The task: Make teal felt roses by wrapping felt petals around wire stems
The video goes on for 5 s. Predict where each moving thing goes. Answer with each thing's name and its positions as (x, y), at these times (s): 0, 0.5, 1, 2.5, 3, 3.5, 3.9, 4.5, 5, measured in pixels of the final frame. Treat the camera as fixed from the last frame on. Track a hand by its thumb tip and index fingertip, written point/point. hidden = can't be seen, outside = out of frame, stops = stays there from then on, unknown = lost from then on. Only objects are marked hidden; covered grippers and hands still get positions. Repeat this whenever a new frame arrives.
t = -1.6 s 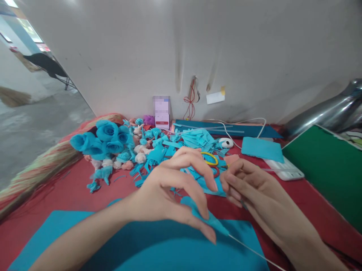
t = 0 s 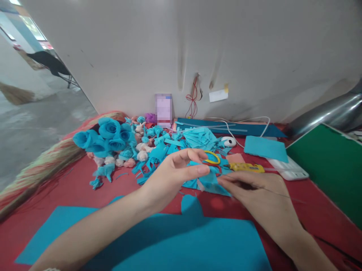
teal felt rosebud on a wire stem: (208, 179) (211, 208) (215, 185) (232, 188) (233, 192) (232, 192) (230, 191) (230, 189) (229, 188)
left hand: (213, 170)/(199, 170) (220, 226)/(207, 210) (219, 216)/(212, 146) (221, 198)/(228, 199) (222, 198)/(222, 203) (221, 198)/(221, 200) (222, 197)/(221, 197) (221, 198)/(223, 200) (220, 196)/(222, 197)
right hand: (215, 180)/(226, 197) (228, 195)/(221, 225) (218, 209)/(218, 239) (213, 212)/(200, 237) (210, 201)/(199, 214) (211, 207)/(202, 229) (214, 206)/(202, 233) (213, 203)/(202, 231) (211, 205)/(202, 217)

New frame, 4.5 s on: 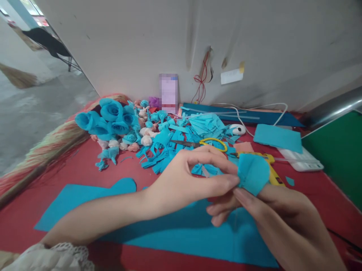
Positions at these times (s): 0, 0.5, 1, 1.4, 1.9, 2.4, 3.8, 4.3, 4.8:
teal felt rosebud on a wire stem: (252, 173) (253, 172) (252, 174) (250, 174) (247, 173) (240, 168) (238, 163) (235, 165) (239, 174)
left hand: (241, 183)/(243, 185) (239, 181)/(242, 182) (239, 180)/(238, 193) (234, 178)/(233, 189) (236, 174)/(237, 186) (232, 168)/(227, 180) (247, 182)/(238, 180) (248, 189)/(240, 183) (251, 197)/(257, 189)
right hand: (229, 188)/(216, 217) (231, 190)/(214, 202) (231, 188)/(221, 214) (232, 191)/(223, 214) (244, 192)/(244, 239) (236, 186)/(231, 199) (237, 184)/(229, 204) (235, 186)/(222, 201) (238, 191)/(238, 224)

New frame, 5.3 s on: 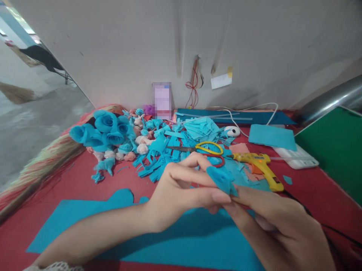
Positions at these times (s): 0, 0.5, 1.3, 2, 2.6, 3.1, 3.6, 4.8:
teal felt rosebud on a wire stem: (222, 179) (223, 180) (231, 201) (222, 196) (217, 185) (218, 185) (208, 177) (206, 180)
left hand: (233, 203)/(235, 196) (238, 202)/(233, 200) (231, 198)/(227, 189) (232, 206)/(227, 195) (234, 200)/(240, 191) (233, 195)/(237, 192) (227, 187)/(235, 183) (222, 192)/(227, 189)
right hand: (223, 204)/(215, 213) (224, 204)/(220, 212) (221, 180)/(214, 207) (226, 195)/(221, 212) (239, 192)/(241, 213) (243, 192)/(238, 212) (238, 181)/(229, 191) (236, 191)/(246, 214)

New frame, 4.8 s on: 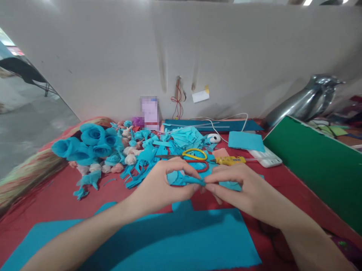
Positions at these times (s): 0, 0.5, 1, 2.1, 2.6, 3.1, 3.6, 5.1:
teal felt rosebud on a wire stem: (184, 179) (180, 180) (149, 165) (154, 161) (158, 161) (165, 173) (166, 176) (170, 179)
left hand: (197, 187)/(200, 184) (198, 186)/(193, 184) (162, 168)/(156, 170) (163, 163)/(158, 164) (164, 161)/(161, 162) (170, 173)/(166, 176) (172, 177)/(170, 178) (174, 181)/(169, 179)
right hand: (207, 185)/(214, 202) (237, 155)/(235, 152) (243, 161)/(243, 157) (213, 166)/(221, 187) (205, 176)/(201, 192) (192, 188)/(179, 185) (193, 191)/(179, 193) (196, 185)/(186, 190)

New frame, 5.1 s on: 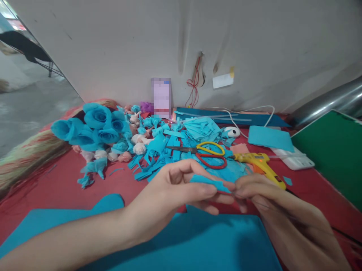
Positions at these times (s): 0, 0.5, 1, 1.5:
left hand: (220, 188)/(216, 186) (220, 189)/(213, 187) (217, 181)/(212, 183) (217, 186)/(212, 186)
right hand: (248, 195)/(236, 202) (247, 198)/(232, 197) (262, 187)/(251, 184) (237, 183)/(227, 190)

